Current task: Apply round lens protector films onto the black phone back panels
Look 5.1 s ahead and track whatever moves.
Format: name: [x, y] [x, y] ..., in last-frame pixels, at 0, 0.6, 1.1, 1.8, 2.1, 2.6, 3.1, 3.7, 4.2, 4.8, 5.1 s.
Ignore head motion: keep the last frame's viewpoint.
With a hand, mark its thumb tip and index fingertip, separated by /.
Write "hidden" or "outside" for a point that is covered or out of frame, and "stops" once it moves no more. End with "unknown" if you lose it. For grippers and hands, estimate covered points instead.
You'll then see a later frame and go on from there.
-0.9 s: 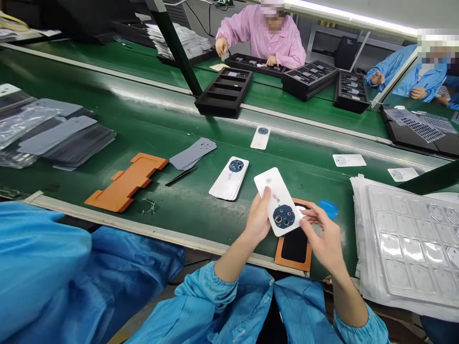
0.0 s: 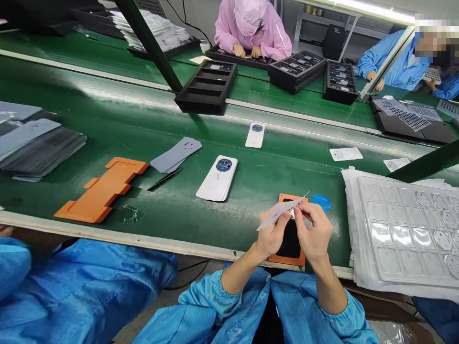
white phone back panel: [280, 213] [292, 216] [284, 199] [293, 227] [293, 228] [290, 230] [291, 229] [291, 230] [291, 232] [290, 229] [320, 214]
round lens cover: [291, 212] [291, 212] [291, 212] hidden hidden hidden hidden hidden hidden hidden [300, 212]
round blue film: hidden hidden [303, 200] [320, 198] stops
left hand: [288, 213]/[297, 205] [296, 221]/[304, 202] [285, 201]/[289, 195] [284, 224]/[296, 216] [281, 221]/[290, 213] [280, 228]/[289, 216] [283, 224]/[289, 216] [289, 203]/[294, 197] [296, 202]/[292, 201] [290, 210]/[294, 194] [292, 211]/[297, 198]
right hand: [299, 210]/[295, 209] [302, 210]/[297, 207] [310, 204]/[309, 206] [305, 230]/[295, 218] [305, 227]/[295, 216] [305, 231]/[295, 214] [304, 226]/[295, 214] [303, 228]/[292, 212] [305, 230]/[293, 214] [303, 241]/[293, 222] [325, 223]/[319, 215]

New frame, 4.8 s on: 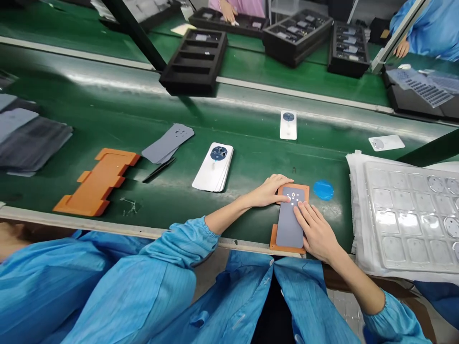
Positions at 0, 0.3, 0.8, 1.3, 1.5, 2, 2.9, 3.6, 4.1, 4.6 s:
white phone back panel: [290, 218] [321, 203] [321, 201] [320, 201] [321, 201] [321, 196] [328, 199] [324, 180] [296, 131] [296, 131]
white phone back panel: [288, 125] [288, 125] [288, 125] [288, 125] [288, 125] [288, 125] [288, 125] [288, 125] [313, 121] [314, 121]
round lens cover: hidden [300, 202] [306, 200] [306, 200] [306, 200] [309, 194] [315, 196] [305, 155] [298, 126] hidden
round blue film: [288, 117] [288, 117] [288, 117] [288, 117] [288, 117] [288, 117] [288, 117] [288, 117] [311, 114] [296, 134]
left hand: [290, 199]/[294, 182] [291, 202]/[296, 188] [306, 196]/[306, 188] [308, 198]/[305, 189] [306, 201]/[308, 189] [306, 205]/[309, 188] [306, 200]/[309, 189] [295, 184]/[293, 182] [271, 159]/[270, 165] [270, 161]/[266, 150]
right hand: [303, 230]/[293, 211] [326, 213]/[320, 205] [327, 207]/[327, 203] [326, 207]/[326, 203] [325, 206]/[327, 203] [325, 203]/[326, 200] [332, 207]/[335, 204] [298, 184]/[302, 182] [298, 138]/[308, 132] [318, 130]/[321, 131]

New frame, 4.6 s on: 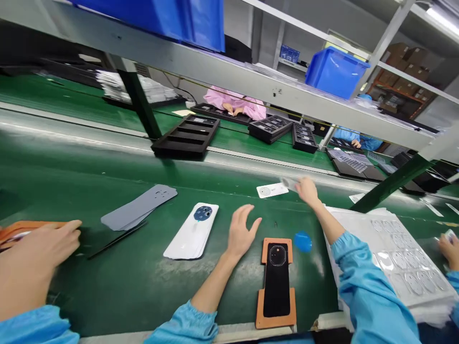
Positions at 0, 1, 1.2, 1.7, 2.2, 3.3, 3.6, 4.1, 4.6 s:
white phone back panel: [290, 184] [237, 225] [240, 228] [234, 230] [269, 244] [252, 232] [282, 270] [280, 272] [279, 284]
round lens cover: hidden hidden [330, 236] [278, 255] [280, 254] [280, 254] hidden hidden hidden
round blue film: [279, 195] [248, 244] [251, 242] [251, 240] hidden [303, 240] stops
left hand: [259, 218]/[255, 209] [248, 229]/[246, 225] [248, 230]/[243, 224] [245, 237]/[243, 236] [274, 245]/[279, 240] [256, 236]/[261, 234] [274, 271]/[287, 258] [269, 270]/[276, 260] [269, 278]/[275, 266]

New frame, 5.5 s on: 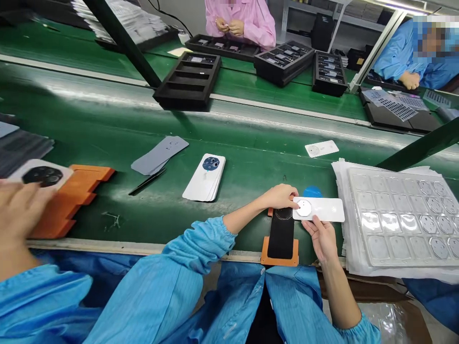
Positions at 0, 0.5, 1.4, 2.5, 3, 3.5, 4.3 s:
white phone back panel: [318, 209] [318, 209] [312, 210] [308, 143] stops
white phone back panel: [204, 177] [204, 177] [204, 177] [210, 178] [226, 191] [244, 206] [244, 197]
round lens cover: [303, 207] [303, 208] [298, 208] [298, 142] stops
round lens cover: hidden hidden hidden hidden [429, 227] [399, 215] [282, 211]
round blue film: [211, 163] [211, 163] [211, 163] [212, 164] [226, 189] [242, 218] [253, 212]
left hand: [300, 208]/[298, 199] [299, 211]/[298, 198] [300, 203]/[298, 202] [209, 191]/[192, 189] unknown
right hand: [314, 215]/[312, 211] [320, 216]/[321, 213] [314, 217]/[316, 212] [320, 238]/[313, 231] [430, 230]/[430, 225] [398, 218]/[393, 205] [290, 221]/[278, 217]

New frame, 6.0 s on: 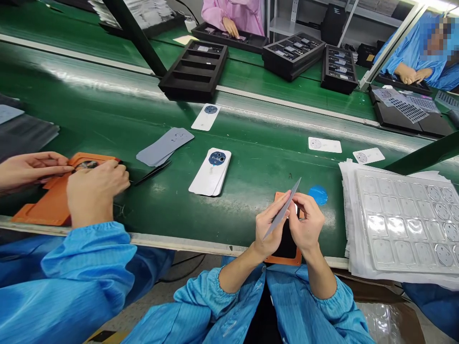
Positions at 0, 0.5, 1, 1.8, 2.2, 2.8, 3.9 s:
white phone back panel: [283, 207] [286, 208] [259, 182] [288, 224] [286, 227] [327, 207] [316, 205]
round lens cover: [287, 210] [287, 210] [287, 210] hidden hidden [310, 205] [303, 202]
left hand: [288, 211]/[291, 196] [289, 215]/[292, 196] [262, 190]/[268, 183] [276, 223]/[288, 215] [276, 226]/[287, 216] [300, 203]/[300, 186] [303, 212]/[304, 195]
right hand: [293, 202]/[288, 199] [294, 201]/[290, 202] [331, 197]/[328, 199] [301, 227]/[289, 217] [301, 230]/[289, 214] [324, 213]/[320, 208] [313, 212]/[314, 211]

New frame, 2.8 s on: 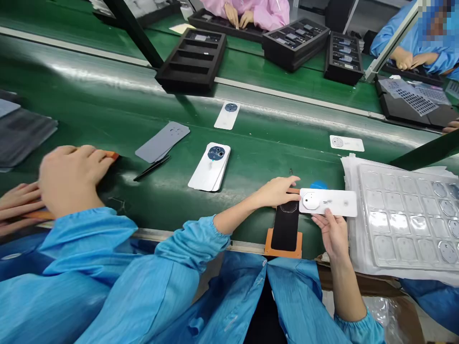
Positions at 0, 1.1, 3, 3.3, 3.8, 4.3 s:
white phone back panel: [328, 203] [317, 201] [315, 130] stops
white phone back panel: [227, 116] [227, 116] hidden [286, 162] [250, 175] [237, 174]
round lens cover: [311, 201] [303, 198] [318, 138] stops
round lens cover: hidden hidden [449, 234] [444, 214] [289, 203] [286, 203]
left hand: [300, 198]/[301, 181] [303, 208]/[304, 191] unknown
right hand: [324, 209]/[321, 204] [314, 208]/[314, 207] [448, 227]/outside [446, 211]/[452, 215] [293, 210]/[283, 204] [289, 214]/[282, 210]

